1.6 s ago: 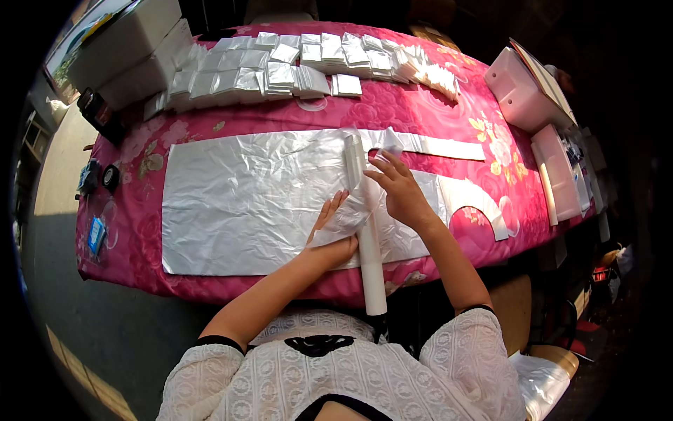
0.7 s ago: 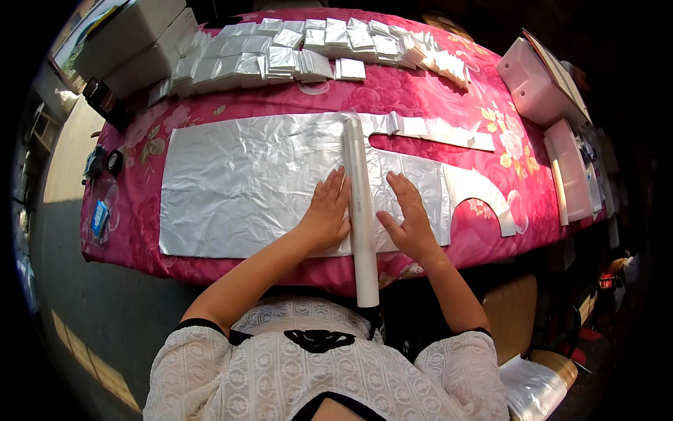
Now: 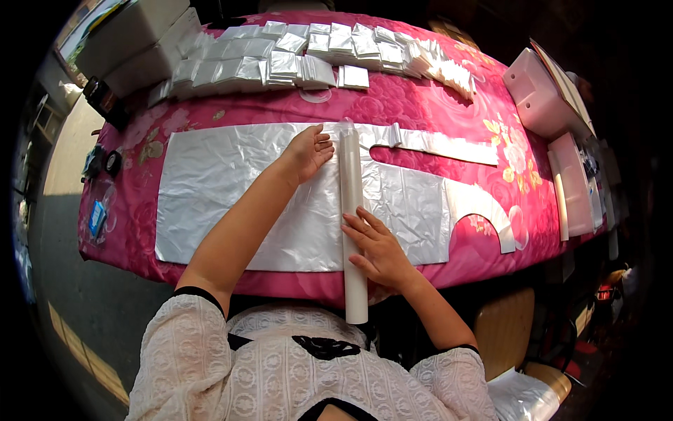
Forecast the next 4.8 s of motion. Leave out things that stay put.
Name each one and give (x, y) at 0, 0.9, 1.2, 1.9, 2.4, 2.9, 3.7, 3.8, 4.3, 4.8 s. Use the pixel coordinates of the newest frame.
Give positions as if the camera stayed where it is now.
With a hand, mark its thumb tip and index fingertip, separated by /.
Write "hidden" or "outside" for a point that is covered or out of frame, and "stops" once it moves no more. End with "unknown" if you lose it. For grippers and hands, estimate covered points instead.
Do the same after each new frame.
white plastic tube: (352, 223) (215, 208) (190, 223) (190, 190) (246, 203) (261, 264) (265, 273) (240, 301) (293, 216) (291, 212)
thin white plastic apron: (261, 195) (205, 190) (180, 202) (176, 170) (243, 176) (271, 245) (337, 196) (349, 189) (306, 200) (306, 189)
left hand: (319, 126)/(328, 138) (169, 272)/(175, 262) (190, 282)/(179, 262) (198, 290)/(211, 264) (212, 257)/(241, 263) (237, 307)/(251, 306) (220, 338)/(230, 325) (211, 337)/(217, 321) (274, 249)/(278, 217) (299, 303)/(302, 255)
right hand: (349, 257)/(344, 226) (231, 212)/(218, 186) (190, 237)/(175, 209) (158, 182)/(169, 175) (216, 224)/(228, 210) (331, 150)/(331, 146) (383, 142)/(383, 148) (398, 138)/(398, 144) (331, 146)/(337, 153) (322, 153)/(329, 136)

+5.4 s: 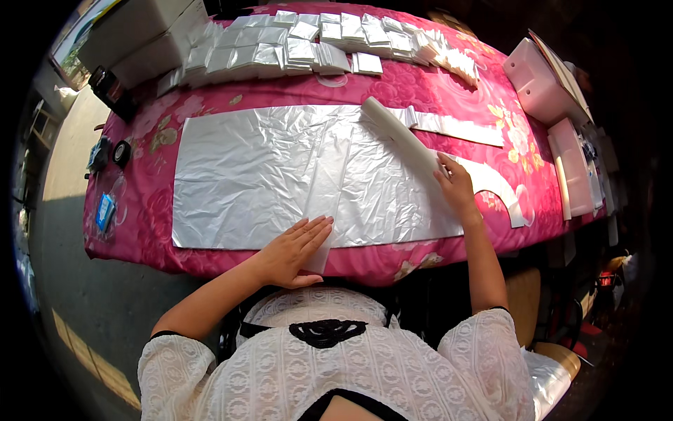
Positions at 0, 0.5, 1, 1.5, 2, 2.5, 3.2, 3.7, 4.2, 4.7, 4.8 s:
white plastic tube: (410, 144) (330, 197) (331, 144) stops
thin white plastic apron: (327, 192) (324, 221) (321, 219) (324, 214) (321, 217) (324, 219) (320, 218) (322, 189) stops
left hand: (322, 280)/(331, 230) (327, 276)/(345, 255) (324, 283)/(340, 264) (317, 277)/(336, 257) (312, 281)/(328, 268) (312, 264)/(322, 234) (314, 238)/(312, 211) (335, 245)/(323, 199) (325, 236)/(319, 200) (310, 218)/(322, 197) (311, 216)/(321, 199)
right hand: (432, 175)/(434, 156) (354, 201)/(342, 184) (333, 203)/(316, 192) (413, 412)/outside (345, 239)/(320, 228) (339, 233)/(326, 218) (336, 224)/(331, 215) (333, 201)/(337, 206) (331, 211)/(325, 189) (344, 193)/(330, 186) (343, 193)/(329, 186)

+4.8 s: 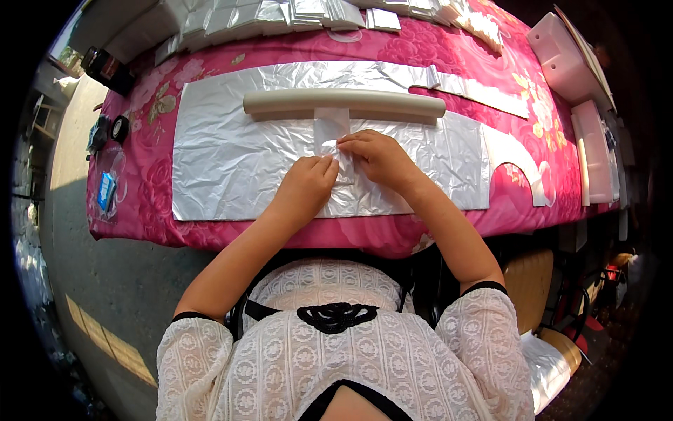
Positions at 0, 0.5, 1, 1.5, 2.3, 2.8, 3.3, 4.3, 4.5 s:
thin white plastic apron: (335, 153) (339, 192) (331, 171) (341, 173) (348, 172) (348, 177) (347, 173) (344, 196) (344, 196)
left hand: (323, 181)/(334, 163) (330, 241)/(335, 204) (322, 182)/(300, 152) (291, 174)/(290, 142) (351, 158)/(366, 124) (356, 163)/(365, 123) (329, 228)/(338, 219) (325, 232)/(337, 214) (325, 226)/(338, 210)
right hand: (359, 156)/(344, 148) (361, 208)/(349, 202) (347, 170)/(354, 180) (366, 189)/(360, 177) (330, 242)/(321, 194) unknown

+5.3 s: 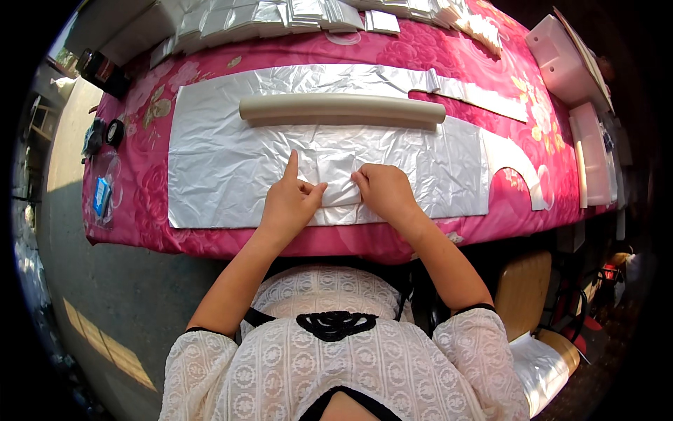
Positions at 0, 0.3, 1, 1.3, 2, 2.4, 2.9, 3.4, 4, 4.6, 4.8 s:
white plastic tube: (343, 107) (343, 107) (343, 107) (343, 107) (343, 107) (343, 107) (343, 107) (372, 168) (373, 168) (403, 165) (403, 165)
thin white plastic apron: (338, 179) (342, 179) (345, 177) (341, 178) (296, 265) (386, 19) stops
thin white plastic apron: (316, 144) (316, 144) (316, 144) (316, 144) (316, 144) (316, 144) (316, 144) (316, 144) (382, 143) (408, 152) (384, 150)
left hand: (323, 189)/(298, 158) (339, 200)/(330, 160) (364, 212)/(334, 147) (306, 223)/(294, 190) (288, 265)/(286, 257) (261, 187)/(261, 162) (263, 194)/(263, 169) (350, 208)/(359, 173) (363, 203)/(365, 156) (406, 186)/(403, 160) (359, 176)/(359, 176)
right hand: (354, 174)/(362, 182) (354, 173)/(361, 184) (363, 200)/(373, 191) (321, 185)/(324, 152) (309, 253)/(306, 243) (391, 28)/(390, 29) (374, 72)/(376, 56) (370, 212)/(385, 183) (494, 161)/(501, 147) (436, 179)/(442, 172) (361, 247)/(364, 217)

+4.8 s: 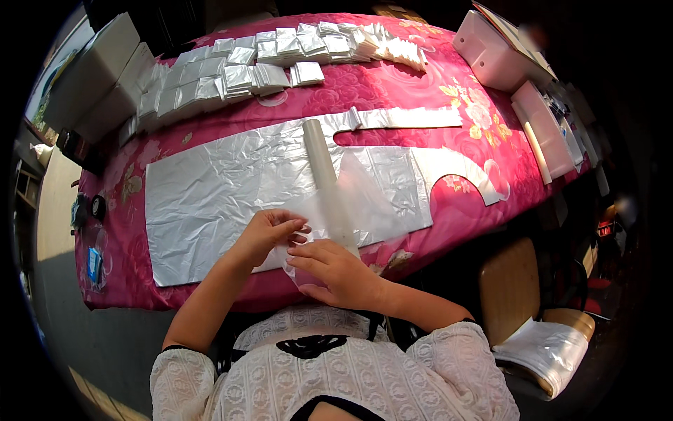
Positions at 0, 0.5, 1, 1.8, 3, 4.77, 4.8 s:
white plastic tube: (331, 200) (334, 206) (337, 209) (334, 207) (334, 207) (149, 215) (155, 210)
thin white plastic apron: (294, 198) (255, 207) (253, 206) (260, 202) (239, 204) (158, 191) (162, 185)
left hand: (298, 221)/(302, 221) (171, 235)/(172, 224) (326, 224)/(319, 193) (326, 229)/(317, 197) (338, 231)/(326, 194) (172, 310)/(197, 287) (182, 304)/(198, 282)
right hand: (308, 280)/(302, 255) (345, 288)/(364, 282) (350, 290)/(363, 286) (410, 92)/(399, 88) (295, 233)/(283, 198) (128, 194)/(138, 189) (133, 190)/(143, 185)

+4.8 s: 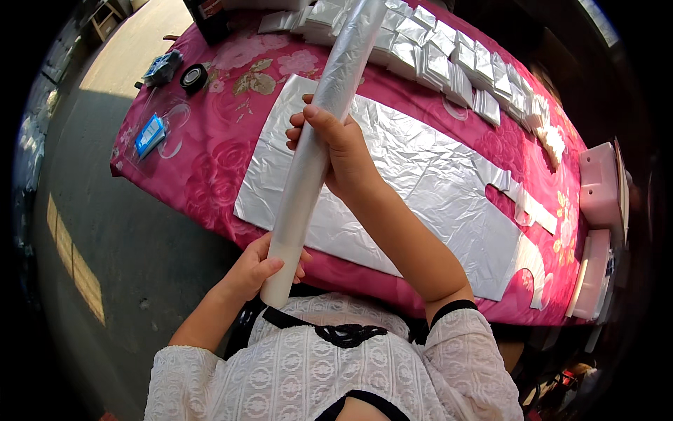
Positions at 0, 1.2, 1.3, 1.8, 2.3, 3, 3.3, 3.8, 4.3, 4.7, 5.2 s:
white plastic tube: (317, 144) (339, 245) (337, 244) (338, 250) (375, 258) (409, 214) (427, 215) (419, 257) (439, 162) stops
thin white plastic apron: (325, 114) (359, 224) (365, 223) (403, 210) (416, 201) (418, 195) (410, 212) (407, 215) (404, 223) (406, 231) (408, 232)
left hand: (289, 269)/(307, 244) (301, 283)/(315, 288) (298, 282)/(314, 289) (294, 299)/(303, 302) (310, 261)/(316, 240) (375, 298)/(393, 253) (373, 308)/(392, 264) (368, 292)/(395, 271) (371, 298)/(397, 284) (358, 299)/(376, 293) (372, 289)/(399, 253)
right hand: (312, 105)/(306, 99) (442, 160)/(433, 158) (427, 170)/(419, 171) (450, 169)/(449, 175) (474, 162)/(471, 169) (462, 165)/(473, 150) (441, 233)/(448, 209) (438, 269)/(439, 246) (451, 174)/(451, 153) (411, 268)/(400, 250) (407, 264)/(401, 250)

